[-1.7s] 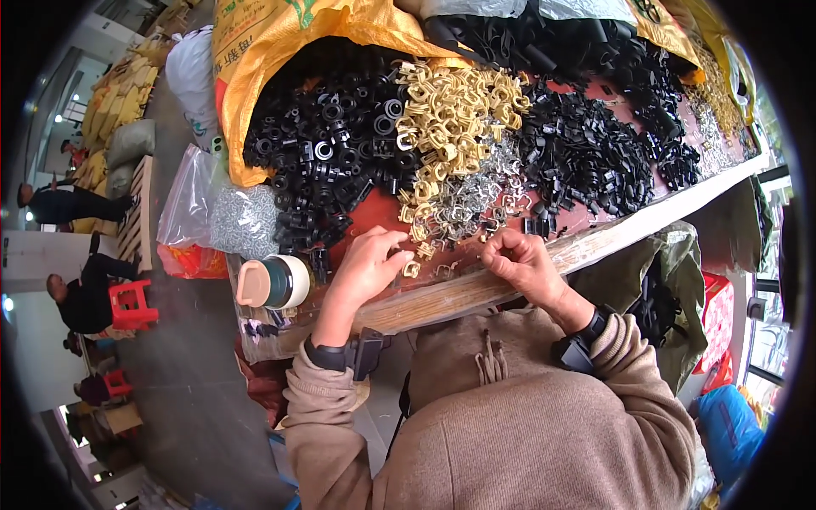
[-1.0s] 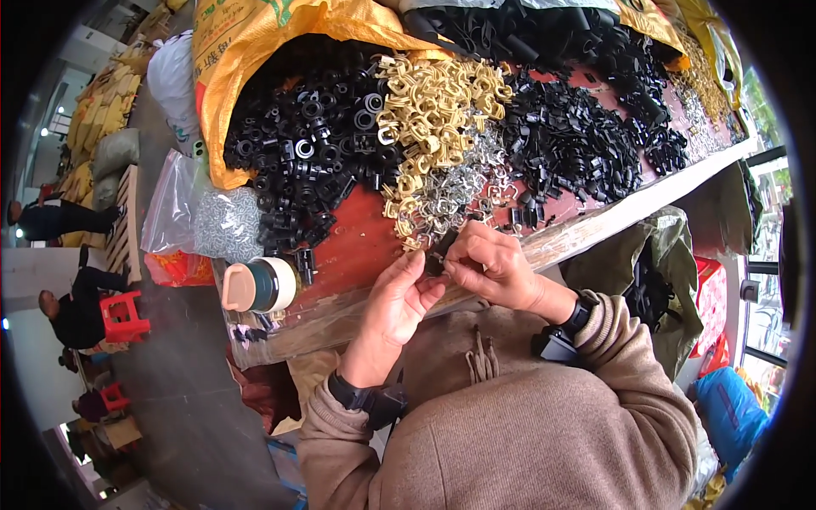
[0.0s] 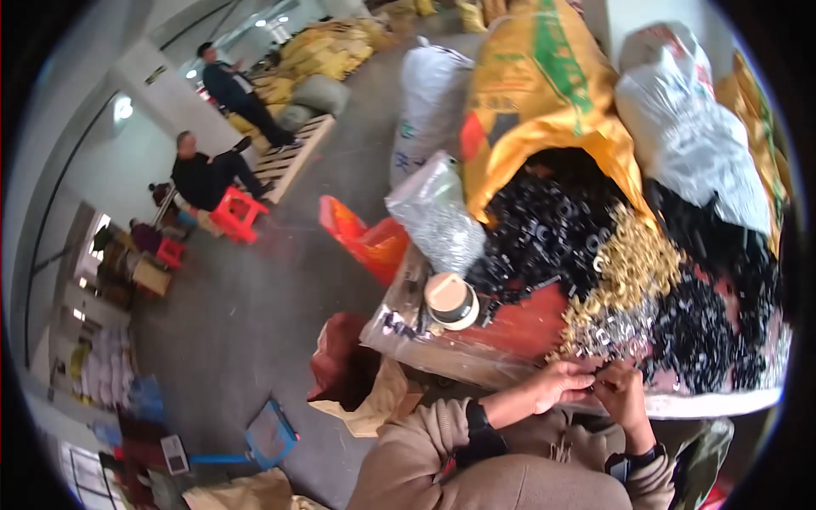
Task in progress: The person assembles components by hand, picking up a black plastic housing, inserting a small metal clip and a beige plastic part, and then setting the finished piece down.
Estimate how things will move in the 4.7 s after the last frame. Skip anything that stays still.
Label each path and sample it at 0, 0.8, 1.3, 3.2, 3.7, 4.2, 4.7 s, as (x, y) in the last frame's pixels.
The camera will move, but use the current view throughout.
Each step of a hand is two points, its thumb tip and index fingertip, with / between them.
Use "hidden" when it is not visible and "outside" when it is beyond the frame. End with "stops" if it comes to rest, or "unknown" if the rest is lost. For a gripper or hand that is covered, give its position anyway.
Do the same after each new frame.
black plastic housing: (594, 380) (581, 356) hidden (590, 363) (593, 369) (588, 369) (581, 369)
small silver metal clip: hidden hidden (626, 335) (602, 367) (595, 375) (590, 376) hidden
left hand: (591, 376)/(597, 373) (570, 361)/(575, 363) unknown
right hand: (599, 388)/(602, 385) (617, 336)/(622, 327) (630, 337)/(623, 343) (606, 373)/(608, 370) (597, 385)/(601, 378) (593, 388)/(597, 380) (579, 389)/(586, 379)

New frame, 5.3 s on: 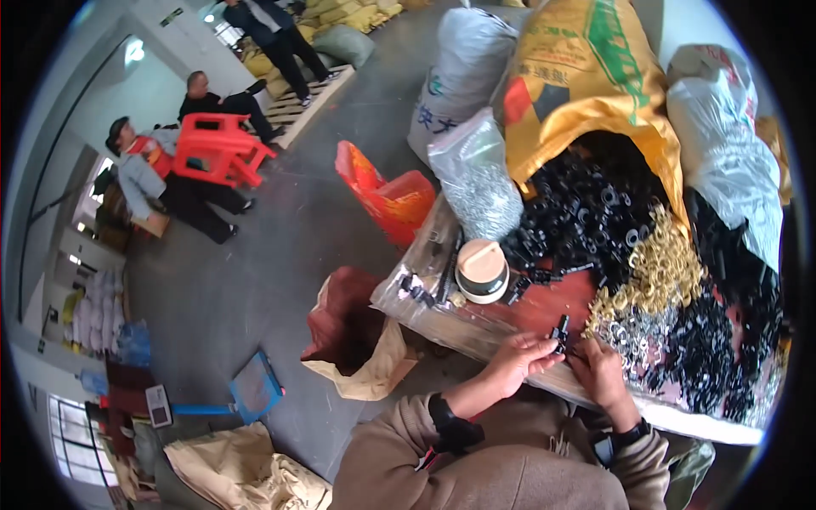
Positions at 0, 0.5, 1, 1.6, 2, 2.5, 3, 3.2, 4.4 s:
black plastic housing: (560, 335) (580, 346) (583, 351) (588, 352) (588, 358) (589, 354) (588, 362) (589, 350) (598, 368)
beige plastic part: hidden (609, 356) (603, 370) (596, 373) (596, 372) (597, 369) (598, 367) (597, 360) (597, 374)
left hand: (549, 342)/(555, 339) (570, 350)/(578, 346) (574, 353)/(580, 352) (576, 355)/(582, 354) (578, 360)/(585, 358) (577, 358)/(590, 355) (575, 356)/(584, 349) (577, 355)/(585, 351) (586, 372)/(590, 371)
right hand: (577, 357)/(582, 353) (613, 347)/(604, 355) (606, 367)/(606, 364) (592, 380)/(598, 363) (589, 382)/(598, 357) (590, 377)/(601, 354) (595, 374)/(597, 369) (604, 364)/(598, 367) (608, 370)/(606, 375)

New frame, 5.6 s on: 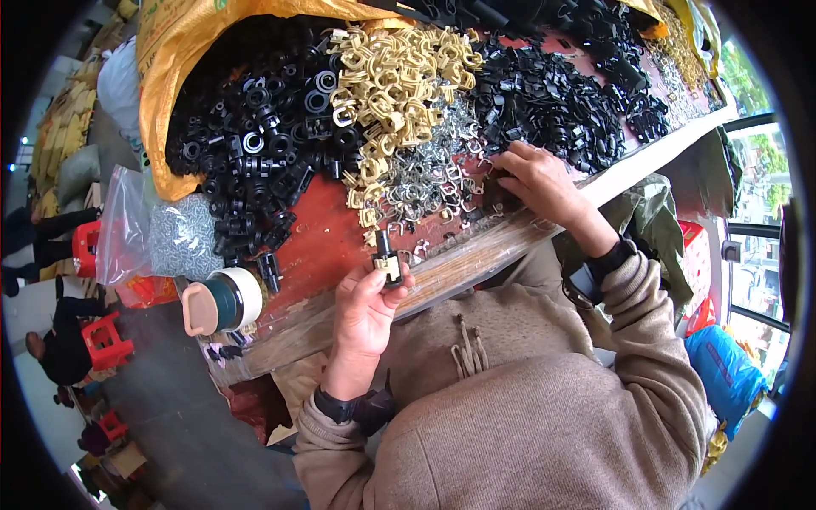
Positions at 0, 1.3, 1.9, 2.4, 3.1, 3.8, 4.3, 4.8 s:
black plastic housing: (388, 261) (471, 269) (430, 246) (421, 259) (470, 255) (463, 267) (476, 271) (494, 276)
beige plastic part: (386, 268) (464, 284) (430, 255) (440, 256) (457, 258) (459, 267) (474, 269) (494, 271)
black cylindrical plastic sleeve: hidden hidden (493, 9) (514, 70) (540, 236) (494, 258) (530, 293) (531, 285)
left hand: (374, 272)/(388, 258) (462, 286)/(474, 269) (422, 262)/(431, 243) (411, 267)/(416, 241) (465, 268)/(460, 244) (469, 270)/(464, 253) (478, 283)/(463, 239) (507, 289)/(479, 229)
right hand: (509, 178)/(502, 164) (470, 304)/(482, 272) (489, 43)/(497, 32) (482, 41)/(489, 27) (523, 195)/(488, 209) (492, 212)/(468, 224) (550, 340)/(470, 269) (562, 329)/(477, 256)

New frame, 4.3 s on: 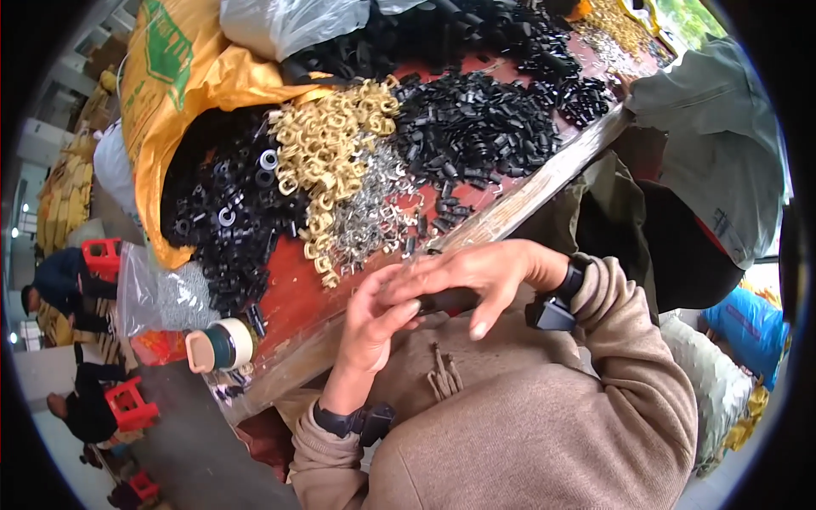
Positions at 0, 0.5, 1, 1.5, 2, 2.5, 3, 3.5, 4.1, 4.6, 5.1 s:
black plastic housing: (411, 292) (418, 292) (411, 277) (424, 274) (404, 272) (387, 271) (388, 275) (379, 271) (368, 266) (394, 275) (411, 271)
beige plastic part: (409, 290) (417, 288) (411, 275) (424, 271) (404, 270) (386, 268) (389, 274) (375, 270) (359, 266) (394, 278) (407, 272)
black cylindrical plastic sleeve: (446, 301) (445, 293) (442, 283) (454, 281) (450, 284) (418, 269) (423, 269) (424, 279) (447, 225) (463, 185) (463, 185)
left hand: (410, 301)/(400, 267) (435, 302)/(408, 255) (435, 295)/(407, 251) (443, 290)/(419, 250) (423, 275)/(413, 250) (386, 269)/(388, 254) (392, 275)/(390, 263) (410, 267)/(404, 269) (338, 249)/(356, 257) (375, 258)/(392, 254) (395, 271)/(399, 261)
right hand: (474, 340)/(391, 290) (479, 329)/(399, 278) (484, 298)/(396, 254) (489, 273)/(408, 247) (471, 284)/(411, 245) (428, 286)/(408, 254) (435, 290)/(417, 255) (417, 299)/(409, 267) (437, 212)/(437, 179) (410, 290)/(388, 251) (414, 290)/(397, 260)

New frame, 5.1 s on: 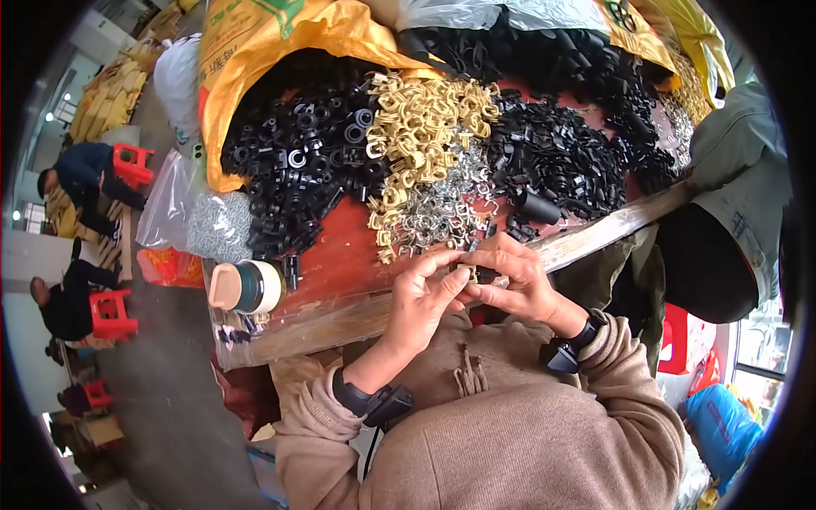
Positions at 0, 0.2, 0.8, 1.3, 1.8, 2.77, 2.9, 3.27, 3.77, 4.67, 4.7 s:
black plastic housing: (474, 273) (463, 269) (458, 265) (454, 272) (455, 334) (442, 267) (448, 263) (470, 277) (465, 266) (450, 288) (451, 288)
beige plastic part: (471, 273) (467, 270) (464, 265) (458, 271) (454, 341) (444, 279) (447, 275) (466, 288) (457, 273) (454, 286) (454, 285)
small black plastic cover: hidden hidden (315, 319) (239, 334) hidden hidden hidden hidden hidden hidden hidden
black cylindrical plastic sleeve: (539, 208) (539, 208) (539, 208) (539, 208) (539, 208) (539, 208) (539, 208) (539, 208) (531, 205) (491, 291) (491, 290)
small black plastic cover: hidden hidden hidden hidden hidden (467, 258) (460, 268) (475, 276) hidden hidden hidden
left hand: (460, 268)/(463, 260) (461, 275)/(454, 258) (322, 324)/(306, 321) (251, 335)/(240, 330) (446, 332)/(459, 316) (445, 284)/(444, 262) (450, 280)/(453, 258) (462, 286)/(477, 275) (462, 277)/(466, 259) (459, 292)/(458, 272) (459, 292)/(459, 272)
right hand: (473, 292)/(467, 258) (470, 285)/(462, 252) (462, 278)/(461, 248) (454, 287)/(453, 261) (459, 347)/(437, 322) (465, 277)/(460, 251) (462, 285)/(457, 257) (470, 306)/(467, 269) (535, 217)/(538, 187) (490, 314)/(475, 273) (489, 313)/(476, 272)

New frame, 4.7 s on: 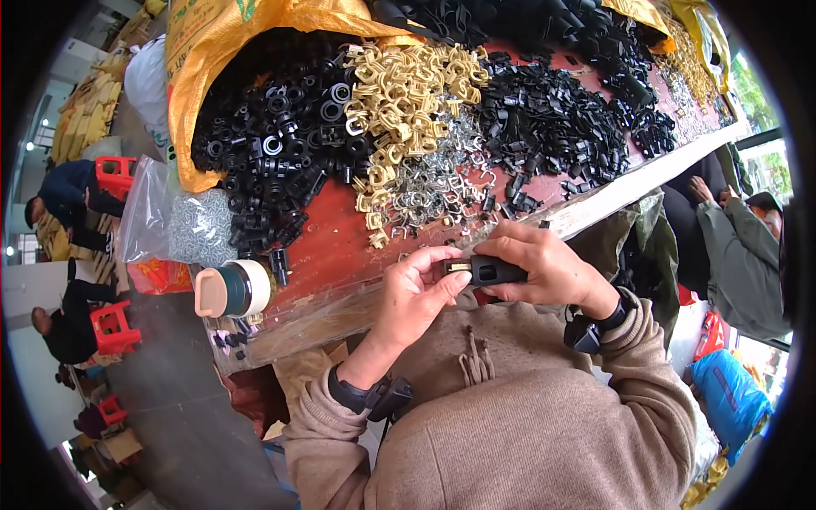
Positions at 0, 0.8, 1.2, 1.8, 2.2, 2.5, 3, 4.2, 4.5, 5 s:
black plastic housing: (454, 269) (464, 261) (482, 277) hidden hidden hidden hidden hidden hidden hidden
beige plastic part: (458, 266) (467, 260) (485, 276) hidden hidden hidden hidden hidden hidden hidden
black cylindrical plastic sleeve: (498, 270) (496, 273) (517, 294) hidden hidden hidden hidden hidden hidden hidden
black plastic housing: (279, 265) (279, 265) (279, 265) (284, 248) (287, 237) (313, 247) (425, 283) (401, 246) (405, 244) (403, 206)
left hand: (464, 273)/(461, 251) (487, 285)/(457, 219) (504, 290)/(471, 217) (307, 242)/(283, 226) (295, 248)/(280, 228) (316, 262)/(300, 238) (441, 310)/(427, 281) (427, 237)/(422, 236) (429, 233)/(424, 238) (424, 207)/(415, 189)
right hand: (497, 295)/(481, 250) (487, 304)/(482, 240) (522, 342)/(480, 259) (667, 259)/(665, 255) (655, 242)/(666, 230) (568, 236)/(571, 220) (497, 188)/(497, 185) (444, 243)/(447, 255) (447, 240)/(448, 243) (467, 218)/(467, 217)

